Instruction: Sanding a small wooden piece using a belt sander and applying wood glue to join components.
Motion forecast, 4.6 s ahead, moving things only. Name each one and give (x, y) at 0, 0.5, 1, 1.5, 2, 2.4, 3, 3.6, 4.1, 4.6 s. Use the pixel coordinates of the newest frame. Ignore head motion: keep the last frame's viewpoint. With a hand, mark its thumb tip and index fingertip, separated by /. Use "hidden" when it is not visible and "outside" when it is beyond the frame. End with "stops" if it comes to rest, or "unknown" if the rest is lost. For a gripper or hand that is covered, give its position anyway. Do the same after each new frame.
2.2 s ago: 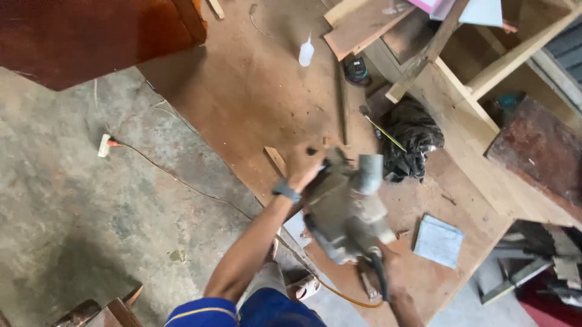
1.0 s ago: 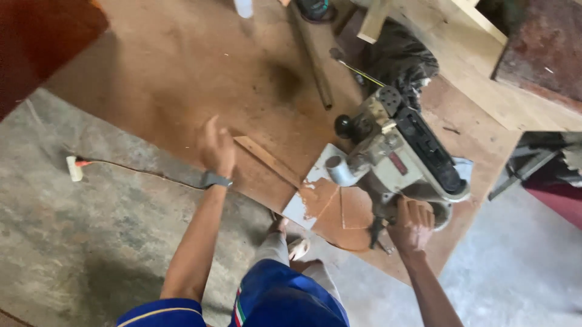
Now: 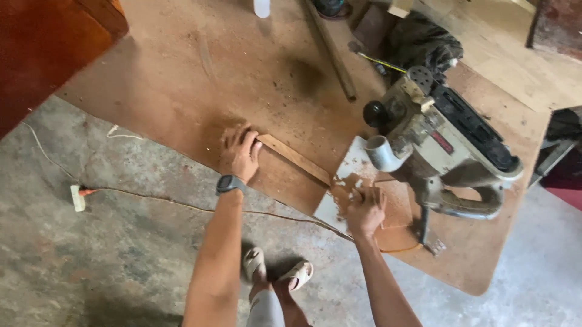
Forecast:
angled wooden strip: (296, 159) (264, 141) (261, 139) (265, 140) (268, 140) (270, 140) (275, 145) stops
right hand: (352, 190)/(357, 195) (269, 145)/(274, 144) (271, 143)/(279, 135) (278, 139)/(273, 138) (268, 144)/(278, 142) (273, 148)/(278, 143) (274, 151)/(282, 145) (280, 147)/(282, 143) (288, 124)/(287, 136) (251, 25)/outside

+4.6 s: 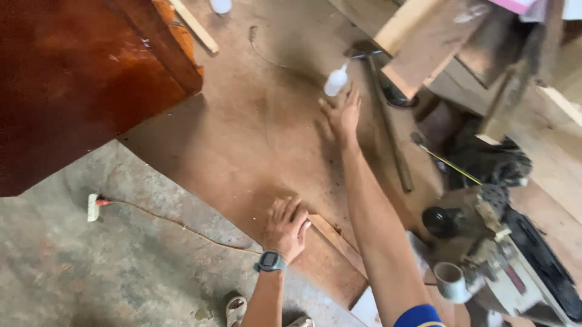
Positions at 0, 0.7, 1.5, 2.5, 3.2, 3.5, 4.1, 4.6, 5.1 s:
small white glue bottle: (336, 81) (364, 254) (366, 284) (365, 281) (364, 279) (364, 280) (364, 281) (363, 277) (361, 273)
right hand: (318, 101)/(355, 81) (357, 262)/(373, 246) (357, 281)/(365, 277) (357, 278)/(367, 274) (357, 277)/(367, 273) (357, 276)/(368, 272) (352, 278)/(366, 273) (350, 275)/(366, 270) (348, 271)/(364, 264)

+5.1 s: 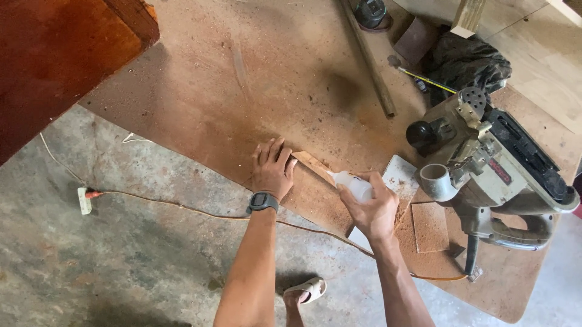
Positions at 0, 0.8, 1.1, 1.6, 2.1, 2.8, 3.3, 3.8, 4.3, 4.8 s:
small white glue bottle: (355, 186) (353, 179) (372, 203) outside outside outside outside outside (375, 248) (375, 189)
left hand: (296, 160)/(291, 153) (297, 160)/(291, 152) (297, 159)/(291, 150) outside outside outside outside outside (249, 186)/(249, 179) (266, 163)/(263, 162)
right hand: (343, 188)/(357, 179) (341, 181)/(355, 170) (375, 205)/(394, 197) outside outside outside outside outside (375, 256)/(384, 242) (377, 187)/(377, 189)

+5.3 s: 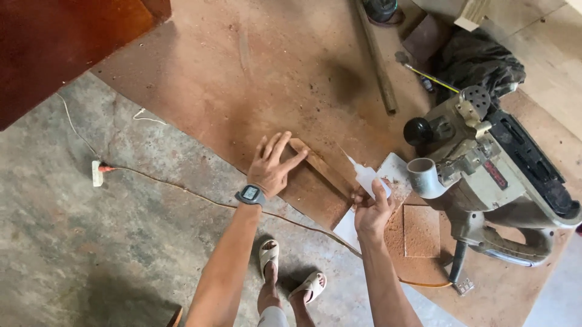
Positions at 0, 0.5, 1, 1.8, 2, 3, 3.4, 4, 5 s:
small white glue bottle: (371, 181) (357, 181) (355, 177) (354, 175) (354, 174) (355, 173) (374, 153) (371, 143) (371, 143)
left hand: (287, 163)/(306, 152) (274, 155)/(278, 134) (276, 154)/(281, 135) (277, 154)/(281, 135) (277, 154)/(281, 135) (278, 153)/(282, 136) (282, 150)/(284, 133) (282, 150)/(279, 143) (280, 148)/(278, 145)
right hand: (376, 180)/(373, 181) (352, 177)/(355, 180) (348, 171)/(352, 176) (346, 169)/(352, 175) (348, 169)/(355, 174) (348, 169)/(354, 174) (360, 163)/(380, 149) (353, 184)/(364, 167) (351, 195)/(358, 183)

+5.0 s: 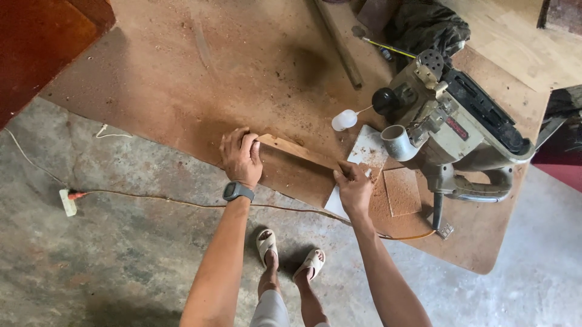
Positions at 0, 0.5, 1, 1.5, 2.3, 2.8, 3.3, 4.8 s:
gray belt sander: (455, 127) (455, 127) (455, 127) (455, 127) (455, 127) (449, 135) (442, 133) (339, 169)
angled wooden strip: (300, 153) (301, 154) (298, 159) (301, 158) (282, 151) (282, 151) (282, 151) hidden
small white glue bottle: (345, 120) (345, 120) (345, 120) (345, 120) (345, 120) (315, 44) (320, 59) (328, 56)
left hand: (259, 141)/(257, 138) (259, 141)/(258, 137) (251, 140)/(257, 133) (260, 140)/(261, 128) (351, 143)/(337, 108) (325, 52)/(312, 46) (330, 70)/(311, 55) (279, 105)/(284, 117)
right hand: (335, 172)/(339, 160) (331, 177)/(337, 168) (343, 164)/(338, 167) (341, 165)/(339, 164) (475, 239)/(492, 222) (454, 193)/(451, 174) (447, 204)/(441, 169) (390, 203)/(391, 195)

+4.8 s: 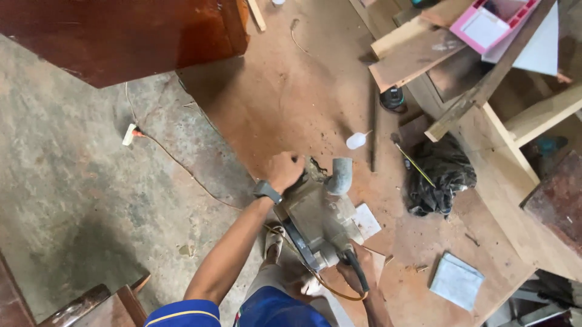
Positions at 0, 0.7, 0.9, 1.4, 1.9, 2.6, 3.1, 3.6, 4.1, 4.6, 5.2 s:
gray belt sander: (318, 218) (320, 200) (332, 219) (319, 197) (336, 233) (325, 205) (319, 204) (314, 202) (320, 210) (317, 197) (317, 200)
left hand: (303, 155)/(303, 164) (300, 147)/(298, 152) (312, 167)/(312, 175) (297, 147)/(299, 156) (315, 180)/(312, 187) (304, 158)/(305, 163) (305, 149)/(297, 159) (304, 149)/(299, 158) (303, 154)/(304, 161) (299, 146)/(298, 145) (300, 144)/(301, 146)
right hand: (342, 265)/(345, 259) (338, 247)/(342, 244) (351, 264)/(356, 263) (337, 241)/(340, 238) (357, 278)/(361, 278) (341, 250)/(343, 249) (341, 248)/(343, 246) (336, 247)/(337, 246) (339, 250)/(339, 249) (336, 235)/(334, 238) (335, 240)/(335, 237)

